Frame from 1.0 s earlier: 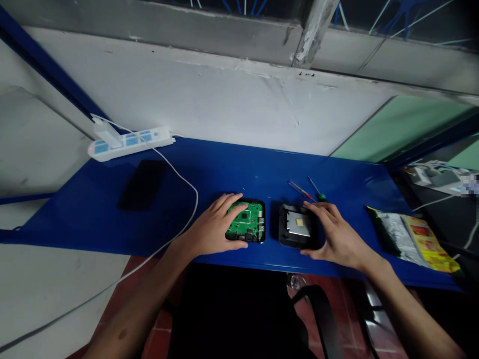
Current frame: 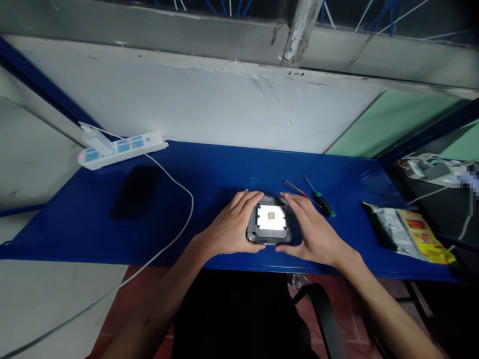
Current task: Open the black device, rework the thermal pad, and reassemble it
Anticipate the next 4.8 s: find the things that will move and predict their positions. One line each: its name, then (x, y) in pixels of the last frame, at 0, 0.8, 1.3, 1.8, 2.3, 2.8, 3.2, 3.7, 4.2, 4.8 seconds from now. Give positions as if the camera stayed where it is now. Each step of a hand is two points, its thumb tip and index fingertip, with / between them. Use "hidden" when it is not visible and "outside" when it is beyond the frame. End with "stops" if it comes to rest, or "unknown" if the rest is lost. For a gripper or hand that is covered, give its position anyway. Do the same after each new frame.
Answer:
black device cover with label and metal plate: (270, 220) (270, 222) (269, 222) (273, 223) (280, 224) (276, 222) (270, 220) (267, 221) (262, 223) (261, 223)
left hand: (263, 246)/(268, 194) (259, 249)/(266, 198) (258, 249)/(264, 198) (264, 250)/(276, 199) (276, 249)/(294, 204) (280, 261)/(285, 188) (273, 256)/(269, 188) (258, 247)/(267, 193) (249, 248)/(262, 197) (249, 248)/(259, 200)
right hand: (277, 249)/(285, 195) (282, 249)/(292, 198) (282, 249)/(290, 197) (283, 250)/(292, 199) (281, 250)/(295, 199) (271, 258)/(289, 191) (269, 254)/(288, 191) (272, 248)/(288, 192) (269, 250)/(282, 197) (270, 251)/(284, 198)

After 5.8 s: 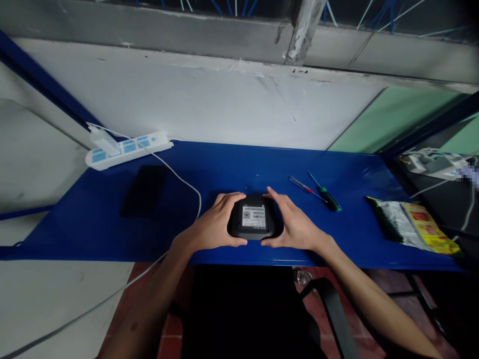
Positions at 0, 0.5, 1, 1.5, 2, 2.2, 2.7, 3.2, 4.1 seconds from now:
black device cover with label and metal plate: (253, 216) (249, 218) (258, 219) (268, 221) stops
screwdriver with clear and red handle: (306, 187) (306, 187) (306, 187) (306, 187) (306, 187) (306, 187) (306, 187) (291, 180) (300, 189)
left hand: (243, 243)/(248, 197) (241, 245)/(243, 202) (251, 251)/(252, 204) (262, 246)/(262, 203) (261, 244)/(262, 204) (261, 243)/(263, 204) (260, 239)/(261, 208) (259, 238)/(261, 208) (256, 233)/(259, 208)
right hand: (262, 246)/(268, 186) (257, 244)/(261, 190) (267, 244)/(269, 194) (277, 250)/(278, 199) (275, 248)/(277, 198) (274, 248)/(277, 197) (276, 247)/(279, 200) (291, 198)/(291, 181) (300, 173)/(299, 165)

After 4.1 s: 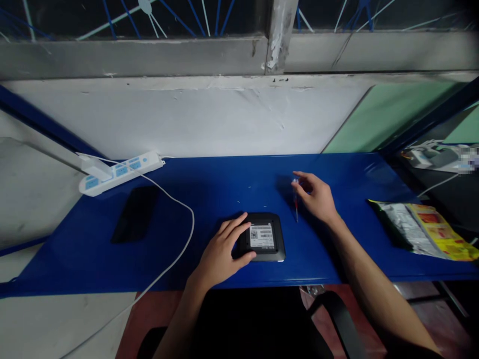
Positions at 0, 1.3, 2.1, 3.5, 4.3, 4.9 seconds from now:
screwdriver with clear and red handle: (296, 198) (282, 191) (287, 197) (284, 201) (283, 175) (266, 175)
left hand: (251, 251)/(252, 225) (253, 259)/(251, 221) (257, 263)/(249, 216) (254, 261)/(248, 219) (260, 264)/(250, 218) (262, 261)/(252, 217)
right hand: (292, 183)/(291, 174) (293, 179)/(296, 175) (295, 178)/(294, 177) (292, 183)/(291, 178) (291, 170)/(296, 162) (277, 168)/(282, 161)

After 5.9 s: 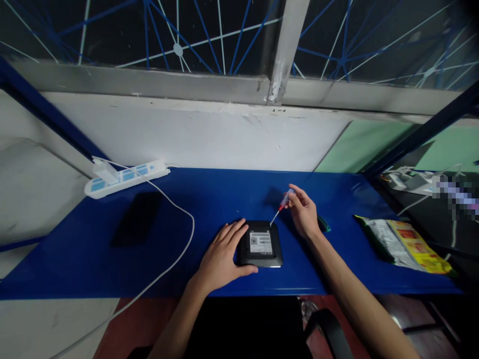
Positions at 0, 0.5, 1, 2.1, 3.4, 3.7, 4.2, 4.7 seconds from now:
screwdriver with clear and red handle: (281, 207) (280, 225) (281, 228) (280, 226) (254, 200) (255, 201) (263, 203) (259, 220)
right hand: (289, 193)/(289, 185) (284, 207)/(280, 199) (282, 209)/(277, 200) (282, 208)/(277, 200) (264, 193)/(269, 189) (265, 193)/(268, 189) (276, 190)/(277, 186) (265, 201)/(262, 197)

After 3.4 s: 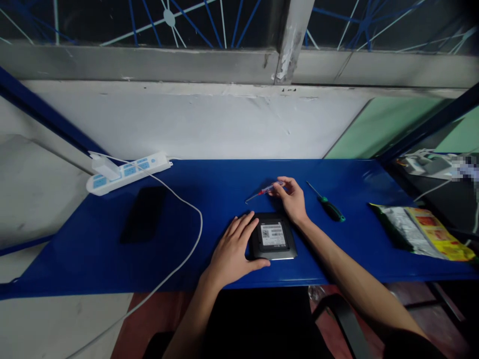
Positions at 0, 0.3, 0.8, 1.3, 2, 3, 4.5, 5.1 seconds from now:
screwdriver with clear and red handle: (263, 191) (264, 192) (272, 194) (271, 212) (268, 215) (267, 217) (288, 198) (295, 190)
right hand: (274, 184)/(278, 179) (274, 184)/(277, 179) (286, 180)/(287, 176) (276, 193)/(272, 188) (273, 199)/(269, 194) (269, 202)/(265, 192) (290, 178)/(289, 176) (305, 172)/(305, 165)

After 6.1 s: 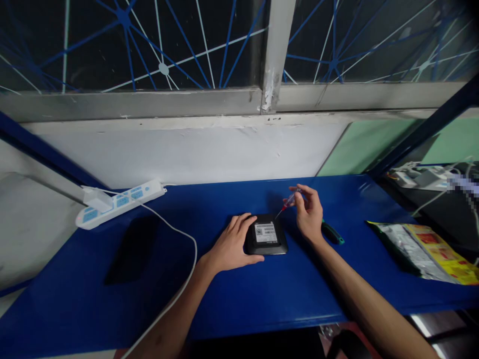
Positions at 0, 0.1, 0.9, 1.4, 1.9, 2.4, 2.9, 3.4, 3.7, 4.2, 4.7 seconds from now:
screwdriver with clear and red handle: (286, 205) (285, 205) (287, 207) (285, 207) (287, 207) (287, 207) (286, 206) (287, 206) (287, 207) (286, 213) (284, 215)
right hand: (298, 195)/(297, 186) (300, 195)/(297, 186) (292, 197)/(295, 187) (303, 197)/(296, 184) (299, 196)/(298, 187) (297, 196)/(298, 186) (296, 197)/(299, 185) (294, 197)/(298, 185) (296, 199)/(298, 187) (289, 201)/(292, 190) (284, 207)/(286, 196)

